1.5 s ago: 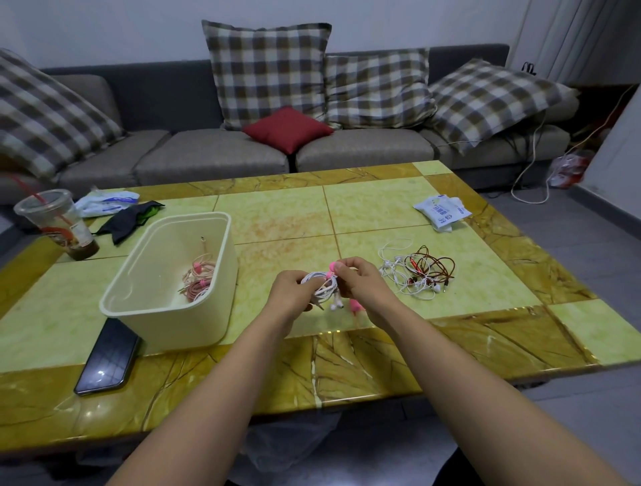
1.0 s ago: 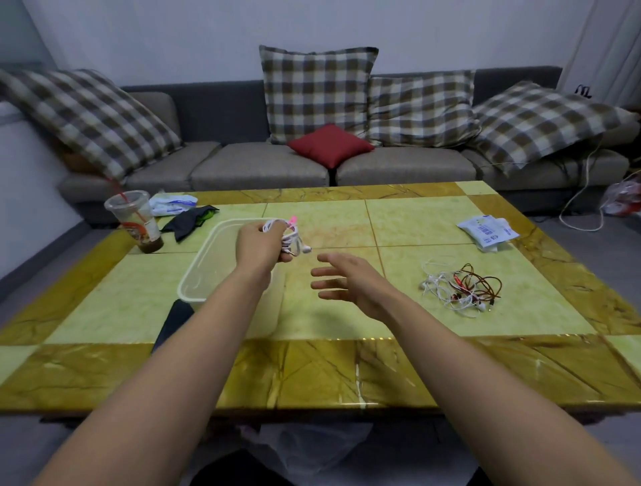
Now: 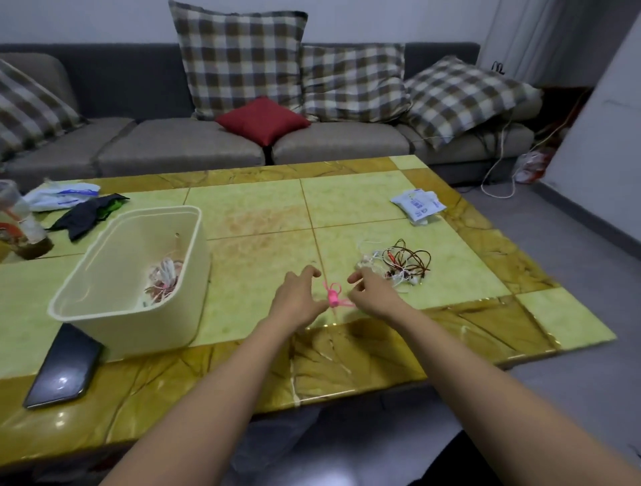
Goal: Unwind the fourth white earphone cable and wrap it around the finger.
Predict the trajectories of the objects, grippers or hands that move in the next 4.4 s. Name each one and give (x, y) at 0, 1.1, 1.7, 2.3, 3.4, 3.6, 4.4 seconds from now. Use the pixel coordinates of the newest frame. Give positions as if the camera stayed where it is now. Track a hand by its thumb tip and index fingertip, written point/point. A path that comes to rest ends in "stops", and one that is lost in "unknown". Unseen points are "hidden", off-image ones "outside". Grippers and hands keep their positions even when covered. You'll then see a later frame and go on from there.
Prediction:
white earphone cable: (379, 263) (360, 280) (334, 268) (341, 273) (345, 269) (342, 267) (328, 289)
dark red earphone cable: (408, 262) (408, 262) (408, 262) (408, 262) (400, 270) (415, 274) (388, 277)
white earphone cable: (399, 275) (399, 275) (399, 275) (399, 275) (379, 267) (363, 275) (361, 279)
left hand: (330, 298)/(319, 271) (348, 285)/(359, 275) (272, 262)/(275, 261) (318, 278)/(328, 278) (313, 243)/(321, 247) (324, 247)/(336, 252) (279, 240)/(292, 242)
right hand: (352, 293)/(349, 281) (355, 293)/(352, 296) (340, 292)/(341, 298) (378, 301)/(387, 309) (408, 268)/(413, 252) (358, 266)/(357, 246) (395, 264)/(397, 262)

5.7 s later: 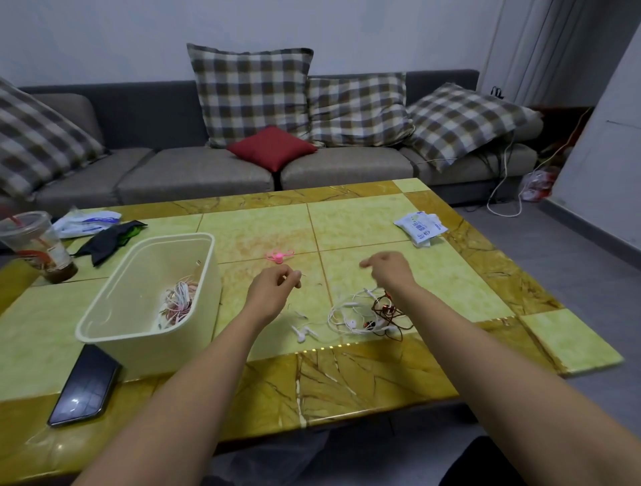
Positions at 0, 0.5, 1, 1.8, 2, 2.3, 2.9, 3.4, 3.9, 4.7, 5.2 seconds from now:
white earphone cable: (335, 311) (330, 314) (314, 319) (303, 284) (317, 304) (313, 286) (321, 311) (316, 275) (311, 267) (318, 287) (306, 274)
dark red earphone cable: (389, 315) (389, 315) (389, 315) (389, 315) (389, 315) (373, 311) (366, 325) (369, 315) (372, 326) (377, 331) (377, 325)
white earphone cable: (359, 315) (359, 315) (359, 315) (359, 315) (359, 315) (342, 319) (343, 324) (351, 300) (356, 320) (361, 325) (384, 331)
left hand: (299, 271)/(298, 288) (298, 266)/(297, 284) (305, 284)/(316, 281) (244, 286)/(245, 288) (299, 287)/(303, 270) (263, 285)/(265, 278) (302, 284)/(302, 256) (286, 265)/(292, 272) (299, 261)/(309, 272) (290, 277)/(297, 282) (256, 264)/(261, 264)
right hand: (375, 259)/(363, 260) (356, 237)/(344, 241) (303, 287)/(304, 303) (333, 283)/(330, 296) (313, 290)/(311, 302) (336, 284)/(331, 298) (321, 287)/(322, 298) (368, 283)/(356, 275) (322, 289)/(313, 285) (354, 295)/(354, 307) (366, 281)/(364, 288)

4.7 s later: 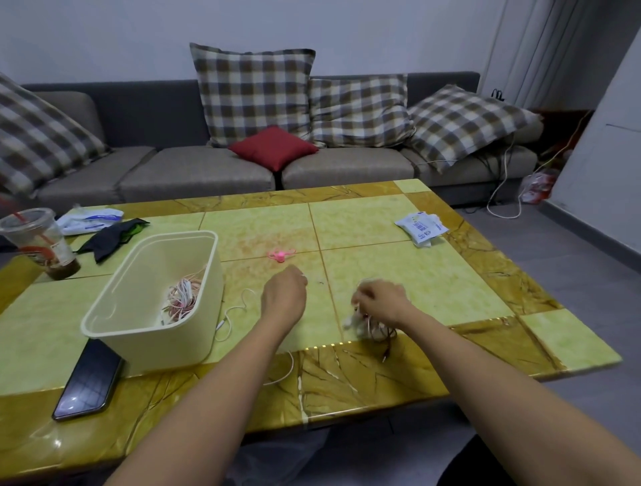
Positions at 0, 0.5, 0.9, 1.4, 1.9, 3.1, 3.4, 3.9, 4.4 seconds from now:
white earphone cable: (320, 285) (308, 272) (300, 283) (309, 325) (331, 283) (333, 276) (332, 275) (324, 263) (305, 286)
white earphone cable: (363, 323) (385, 328) (380, 335) (377, 334) (386, 322) (406, 327) (408, 329) (431, 318) (431, 318)
left hand: (293, 275)/(299, 280) (260, 262)/(264, 261) (255, 288)/(256, 294) (298, 276)/(302, 254) (312, 271)/(319, 282) (329, 275)/(334, 278) (323, 270)/(328, 273) (313, 261)/(323, 262) (269, 273)/(273, 267)
right hand: (355, 293)/(356, 305) (368, 280)/(366, 287) (346, 275)/(346, 292) (342, 285)/(338, 296) (382, 281)/(373, 286) (345, 276)/(336, 284) (360, 274)/(356, 291) (352, 266)/(344, 261) (345, 287)/(336, 295)

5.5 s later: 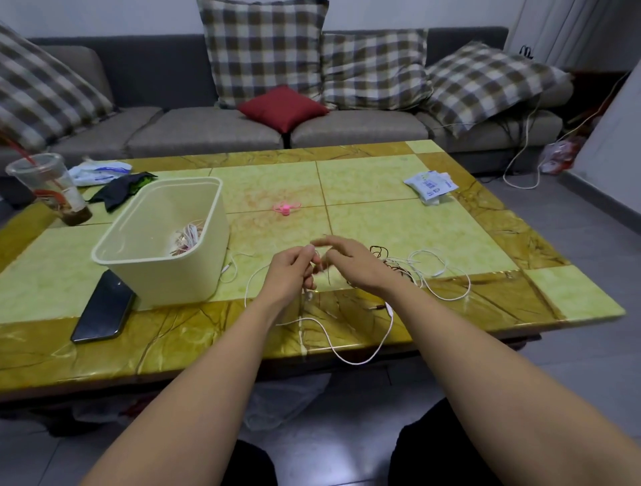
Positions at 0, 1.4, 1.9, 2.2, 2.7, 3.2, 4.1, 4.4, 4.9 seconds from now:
white earphone cable: (311, 293) (301, 261) (322, 281) (296, 266) (305, 256) (325, 263) (319, 278) (326, 276) (303, 259)
left hand: (311, 245)/(318, 262) (295, 231)/(308, 236) (330, 255)/(332, 285) (290, 230)/(308, 239) (301, 222)/(314, 235) (313, 230)/(322, 251) (313, 255)/(324, 279) (324, 253)/(321, 275) (297, 233)/(318, 239)
right hand: (324, 254)/(311, 250) (331, 277)/(328, 296) (337, 252)/(337, 266) (321, 295)/(322, 314) (330, 264)/(328, 283) (337, 256)/(337, 273) (325, 278)/(324, 295) (333, 260)/(331, 274) (316, 286)/(311, 293)

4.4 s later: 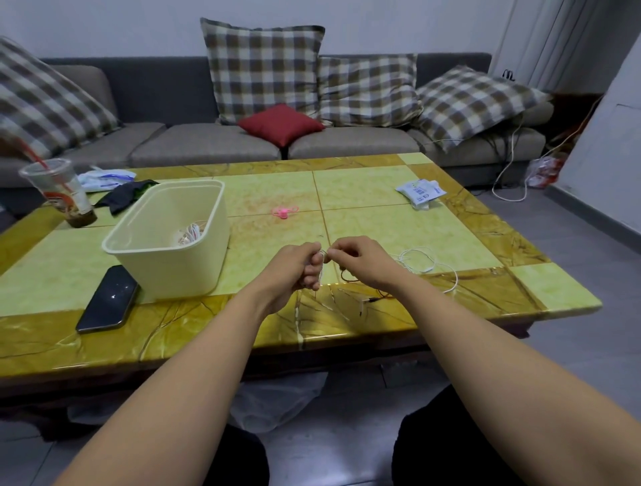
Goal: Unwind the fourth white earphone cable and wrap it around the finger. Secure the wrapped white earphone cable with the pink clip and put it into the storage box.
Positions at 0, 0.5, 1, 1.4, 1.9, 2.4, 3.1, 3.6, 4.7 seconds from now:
white earphone cable: (322, 265) (300, 250) (306, 266) (298, 268) (297, 274) (304, 262) (305, 257) (293, 254) (258, 224)
left hand: (320, 243)/(317, 261) (294, 226)/(314, 231) (299, 252)/(309, 277) (293, 254)/(297, 275) (304, 251)/(310, 268) (302, 238)/(310, 251) (295, 233)/(304, 251) (291, 231)/(292, 245) (275, 215)/(275, 227)
right hand: (328, 252)/(326, 264) (312, 276)/(307, 283) (309, 257)/(314, 262) (304, 261)/(293, 264) (309, 254)/(305, 265) (310, 238)/(306, 251) (306, 234)/(301, 256) (292, 233)/(293, 248) (284, 222)/(286, 217)

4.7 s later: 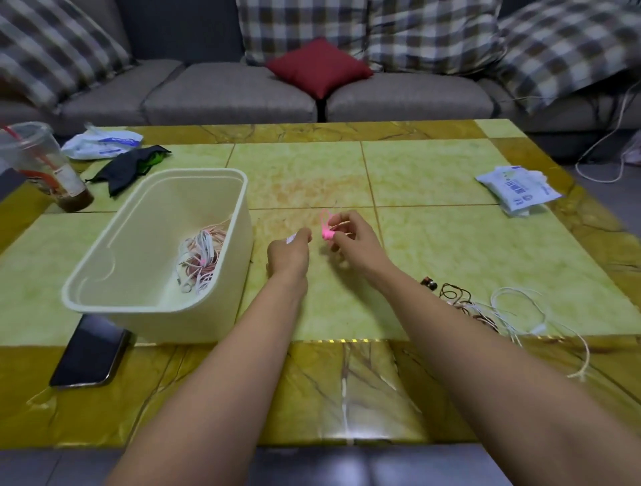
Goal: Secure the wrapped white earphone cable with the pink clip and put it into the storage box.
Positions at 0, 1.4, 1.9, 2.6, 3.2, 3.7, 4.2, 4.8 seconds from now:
white earphone cable: (292, 240) (321, 333) (330, 343) (303, 315) (325, 330) (380, 371) (370, 360) (382, 370)
pink clip: (327, 231) (332, 313) (346, 319) (328, 298) (344, 316) (375, 314) (375, 343) (382, 360)
pink clip: (330, 234) outside outside outside outside outside hidden hidden
left hand: (316, 229)/(315, 244) (341, 314)/(336, 324) (348, 315)/(345, 341) (327, 300)/(327, 308) (357, 315)/(353, 318) (374, 346)/(373, 376) (364, 340)/(367, 371) (378, 335)/(379, 372)
right hand: (328, 234)/(330, 226) (364, 321)/(366, 291) (354, 327)/(352, 314) (357, 388)/(357, 358) (358, 318)/(354, 313) (387, 312)/(389, 320) (366, 361)/(362, 353) (387, 348)/(382, 372)

